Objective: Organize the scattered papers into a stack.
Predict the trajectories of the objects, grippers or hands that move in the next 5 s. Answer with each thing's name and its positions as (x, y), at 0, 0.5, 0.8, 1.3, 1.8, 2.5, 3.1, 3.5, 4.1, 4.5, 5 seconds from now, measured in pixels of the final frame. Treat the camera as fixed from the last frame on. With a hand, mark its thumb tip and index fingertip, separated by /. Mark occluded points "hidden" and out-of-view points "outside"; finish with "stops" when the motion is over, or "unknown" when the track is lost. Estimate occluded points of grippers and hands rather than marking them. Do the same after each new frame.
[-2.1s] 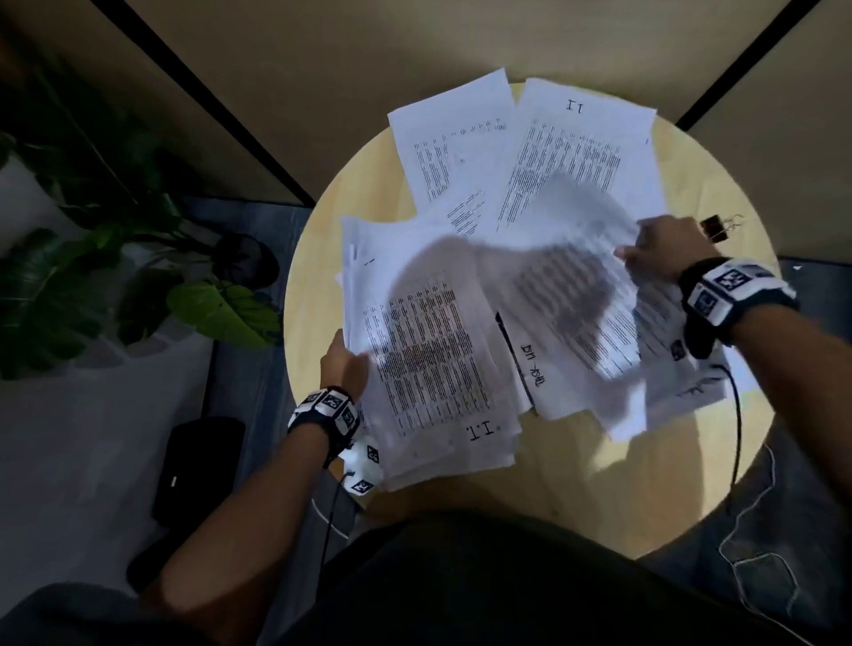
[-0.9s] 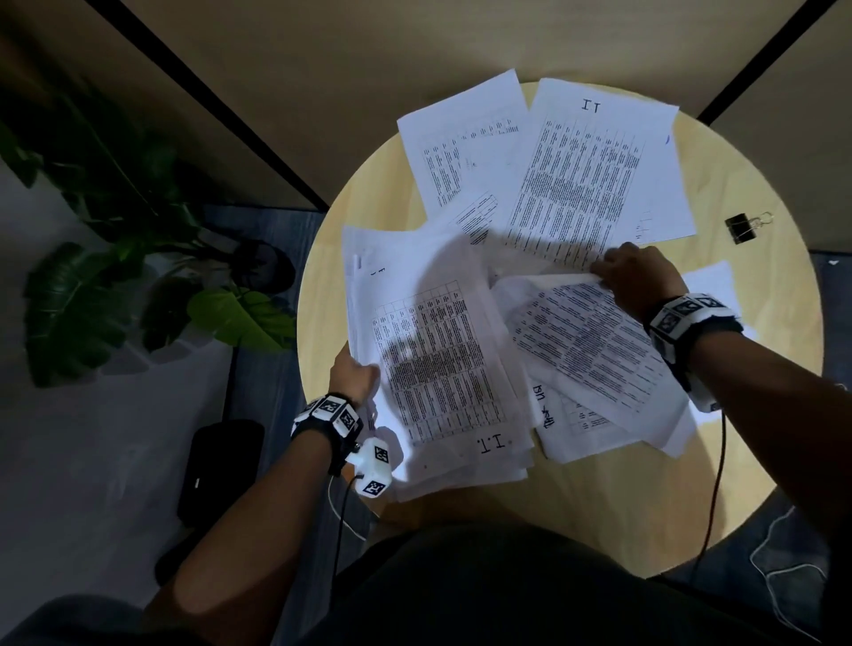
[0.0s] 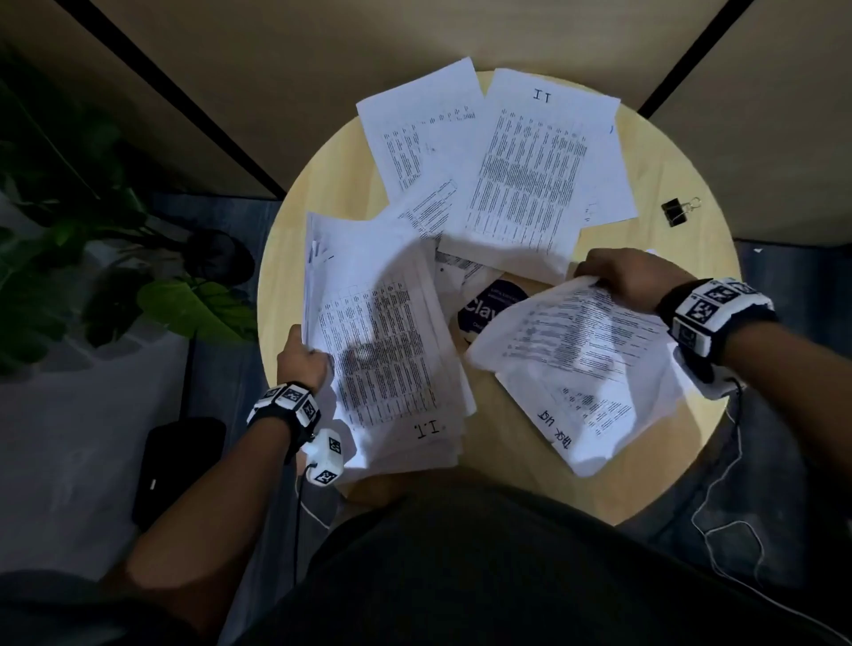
stack of printed papers: (382, 346) (383, 347) (385, 349) (379, 346) (390, 344) (319, 377) (334, 383) (356, 375) (386, 358) (406, 364) (381, 354)
bunch of printed sheets marked Admin: (586, 357) (635, 375) (631, 373) (539, 229) (517, 227) (441, 292) (420, 282) (432, 225) (483, 298) (415, 363) (387, 357)
printed sheet marked I.T: (530, 176) (530, 176) (530, 176) (530, 176) (537, 117) (445, 187) (375, 186) (340, 111) (323, 234) (315, 292) (302, 282)
printed sheet marked HR: (608, 184) (608, 184) (608, 184) (608, 184) (608, 184) (608, 184) (608, 184) (608, 184) (608, 184) (608, 184) (514, 176)
left hand: (313, 352)/(305, 329) (313, 353)/(302, 332) (317, 358)/(306, 337) (310, 352)/(290, 326) (327, 344)/(318, 322) (248, 395)/(238, 393) (266, 388)/(254, 368) (294, 378)/(289, 362) (350, 353)/(354, 346) (360, 358)/(343, 346) (325, 349)/(315, 355)
right hand: (605, 285)/(580, 283) (592, 343)/(577, 334) (575, 347)/(577, 356) (592, 204)/(597, 209) (559, 222)/(586, 222) (470, 280)/(471, 300) (452, 276)/(462, 274) (465, 225)/(481, 202) (479, 293)/(506, 260) (437, 320)/(450, 299) (520, 165)/(507, 139)

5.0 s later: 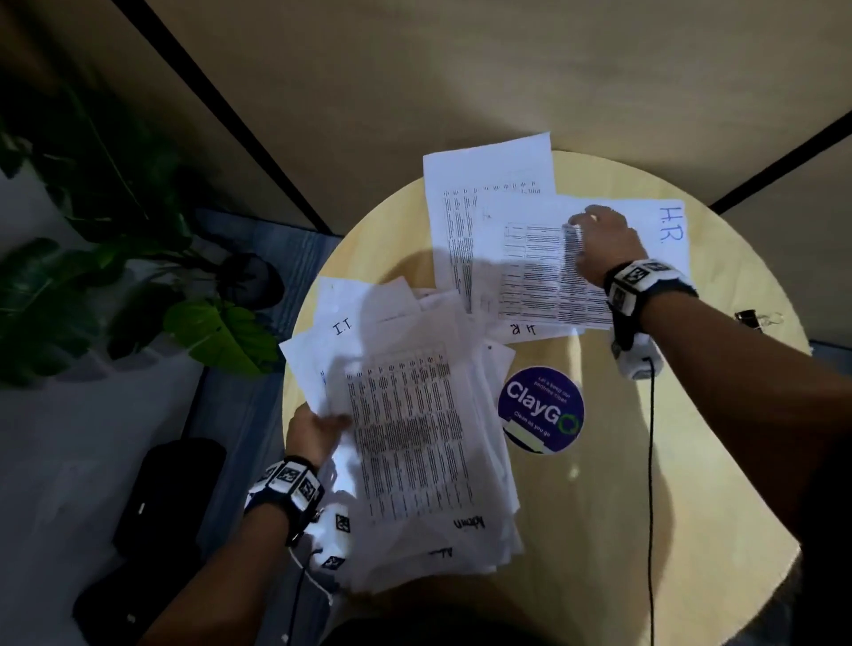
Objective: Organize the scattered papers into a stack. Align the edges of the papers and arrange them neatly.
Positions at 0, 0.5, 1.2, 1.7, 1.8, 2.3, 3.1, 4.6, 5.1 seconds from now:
stack of printed papers: (410, 429) (410, 435) (410, 433) (457, 465) (461, 500) (475, 483) (664, 489) (650, 566) (670, 540)
bunch of printed sheets marked Admin: (415, 433) (413, 438) (410, 438) (461, 462) (468, 501) hidden hidden hidden hidden
printed sheet marked I.T: (339, 344) (339, 342) (332, 343) (368, 369) (376, 379) hidden hidden hidden hidden
printed sheet marked HR: (579, 262) (547, 284) (464, 262) (612, 276) (596, 383) (509, 607) hidden hidden hidden
printed sheet with table: (479, 200) (479, 200) (493, 194) (705, 292) (823, 347) hidden hidden hidden hidden
left hand: (352, 415)/(339, 420) (351, 415)/(329, 434) (355, 415)/(333, 422) (406, 435)/(363, 431) (409, 452)/(377, 445) (453, 500)/(422, 469) (568, 528)/(551, 458) (591, 527)/(560, 530) (579, 544)/(560, 442)
right hand: (589, 253)/(576, 223) (568, 290)/(577, 231) (512, 281)/(523, 264) (674, 272)/(758, 227) (630, 355)/(670, 320) (531, 522)/(549, 466) (736, 567)/(846, 527) (723, 552)/(741, 554) (719, 534)/(730, 519)

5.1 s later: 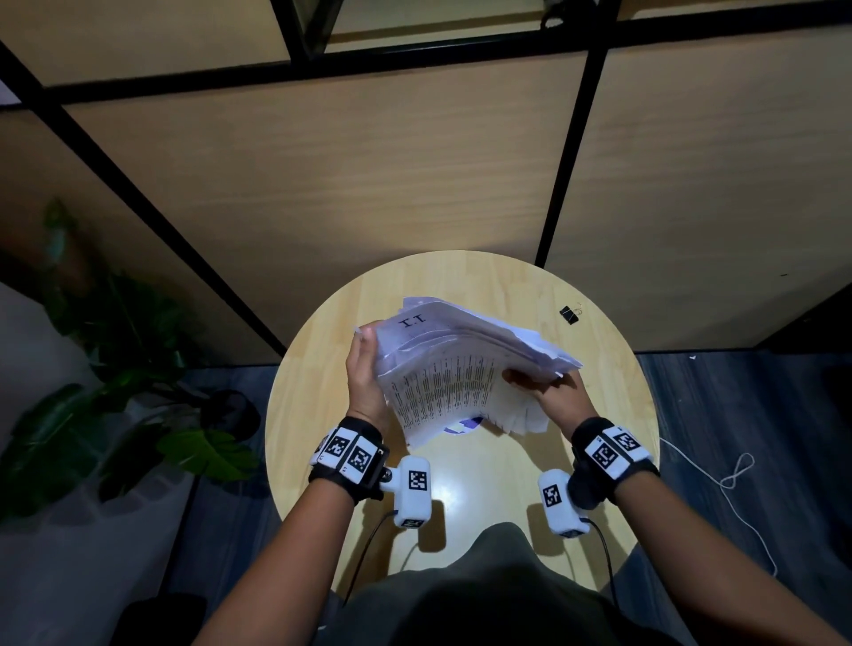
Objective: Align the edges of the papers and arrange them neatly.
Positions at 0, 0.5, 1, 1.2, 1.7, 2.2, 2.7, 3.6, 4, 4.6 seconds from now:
stack of printed papers: (466, 366) (474, 361) (470, 360) (474, 369) (476, 375) (473, 371) (472, 370) (476, 374) (474, 380) (485, 357)
left hand: (381, 324)/(398, 330) (425, 432)/(405, 374) (435, 354)/(419, 331) (430, 367)/(404, 339) (431, 376)/(427, 355) (433, 377)/(423, 346) (419, 353)/(418, 342) (411, 305)/(406, 334) (400, 320)/(410, 331) (423, 370)/(423, 331)
right hand: (508, 374)/(513, 368) (518, 362)/(525, 345) (509, 364)/(519, 335) (508, 370)/(519, 342) (522, 293)/(520, 309) (521, 339)/(528, 328) (523, 341)/(524, 349) (499, 392)/(508, 365) (499, 383)/(502, 368) (528, 345)/(537, 328)

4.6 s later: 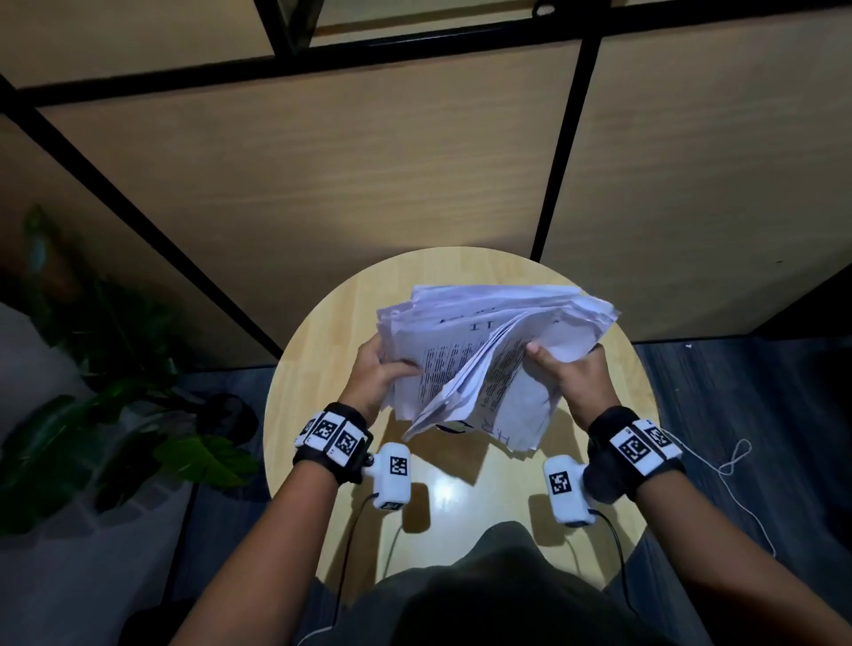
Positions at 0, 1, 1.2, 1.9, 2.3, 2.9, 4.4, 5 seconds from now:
stack of printed papers: (486, 360) (473, 383) (474, 377) (472, 374) (469, 375) (457, 374) (452, 371) (449, 375)
left hand: (423, 374)/(421, 335) (430, 385)/(421, 360) (442, 369)/(424, 347) (406, 325)/(415, 337) (395, 324)/(397, 351) (440, 345)/(439, 343) (386, 389)/(386, 370) (390, 380)/(385, 374)
right hand: (529, 346)/(537, 328) (499, 375)/(507, 349) (511, 339)/(505, 346) (527, 326)/(511, 352) (504, 347)/(506, 342) (480, 347)/(472, 345) (520, 373)/(522, 358) (517, 351)/(516, 349)

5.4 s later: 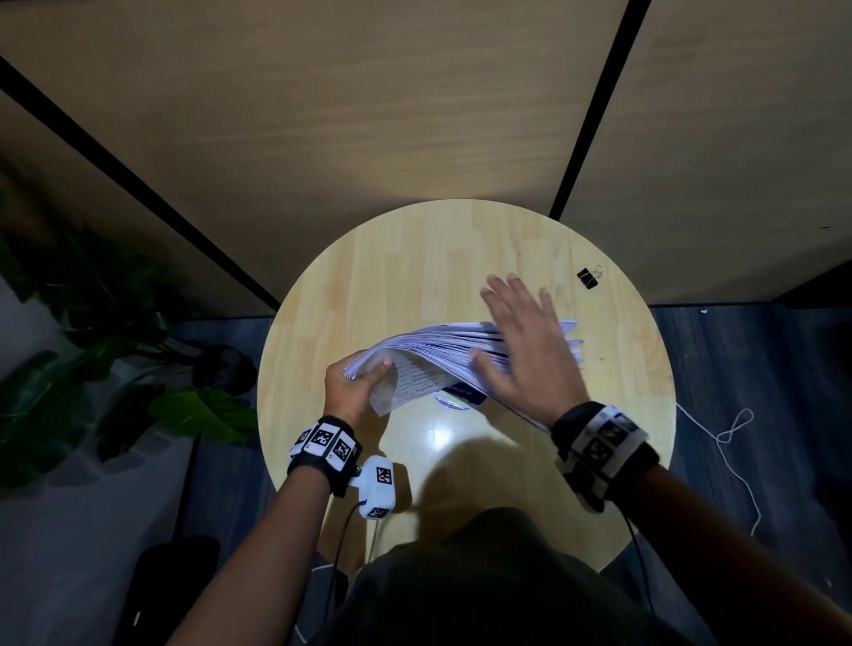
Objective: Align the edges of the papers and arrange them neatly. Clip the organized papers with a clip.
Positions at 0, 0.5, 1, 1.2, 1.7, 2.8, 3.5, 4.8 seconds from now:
stack of printed papers: (459, 362) (459, 349) (443, 319) (445, 312) (469, 332) (479, 326) (475, 326) (436, 450)
left hand: (390, 362)/(385, 354) (391, 358)/(389, 351) (384, 327)/(329, 271) (418, 338)/(393, 323) (435, 336)/(414, 315) (451, 333)/(412, 289) (433, 320)/(428, 296) (406, 411)/(406, 410)
right hand: (477, 346)/(486, 295) (452, 382)/(447, 315) (487, 306)/(492, 296) (492, 313)/(498, 307) (501, 321)/(508, 301) (508, 299)/(512, 288) (500, 319)/(518, 299) (590, 293)/(599, 263)

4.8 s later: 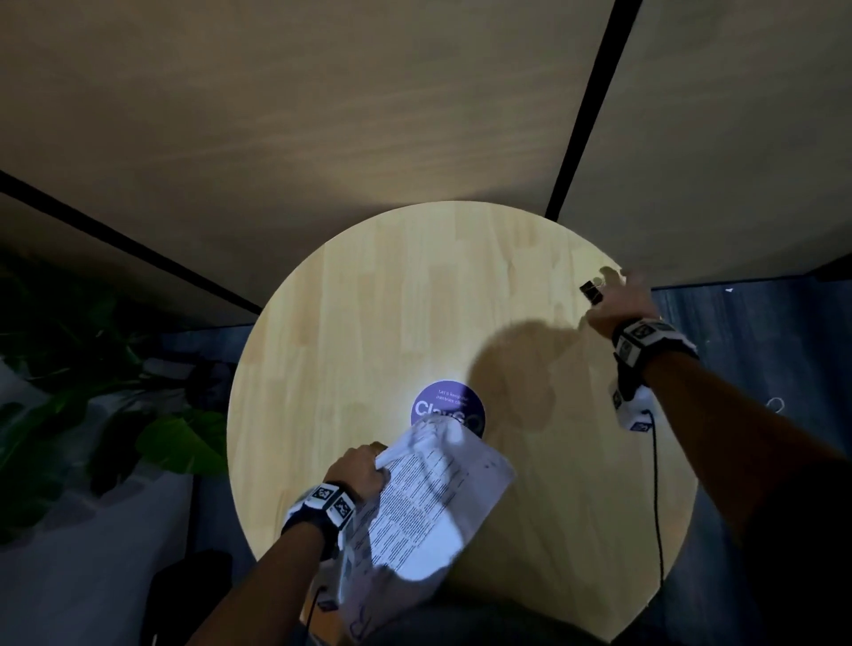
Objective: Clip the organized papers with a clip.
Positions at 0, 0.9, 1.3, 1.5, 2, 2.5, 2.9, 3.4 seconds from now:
stack of printed papers: (421, 513) (421, 520) (422, 526) (423, 526) (422, 527) (420, 533) (422, 514) (471, 462)
black binder clip: (591, 292) (487, 397) (482, 425) (469, 433) (460, 435) (455, 450) (448, 429) (458, 352)
left hand: (385, 470)/(386, 464) (381, 476)/(380, 471) (378, 484)/(379, 487) (378, 483)/(381, 482) (379, 483)/(382, 478) (371, 494)/(386, 496) (385, 478)/(374, 488) (426, 522)/(423, 506)
right hand: (594, 315)/(605, 276) (501, 405)/(501, 385) (499, 424)/(494, 427) (482, 437)/(480, 420) (475, 440)/(471, 419) (467, 453)/(464, 433) (472, 457)/(466, 450) (505, 361)/(514, 363)

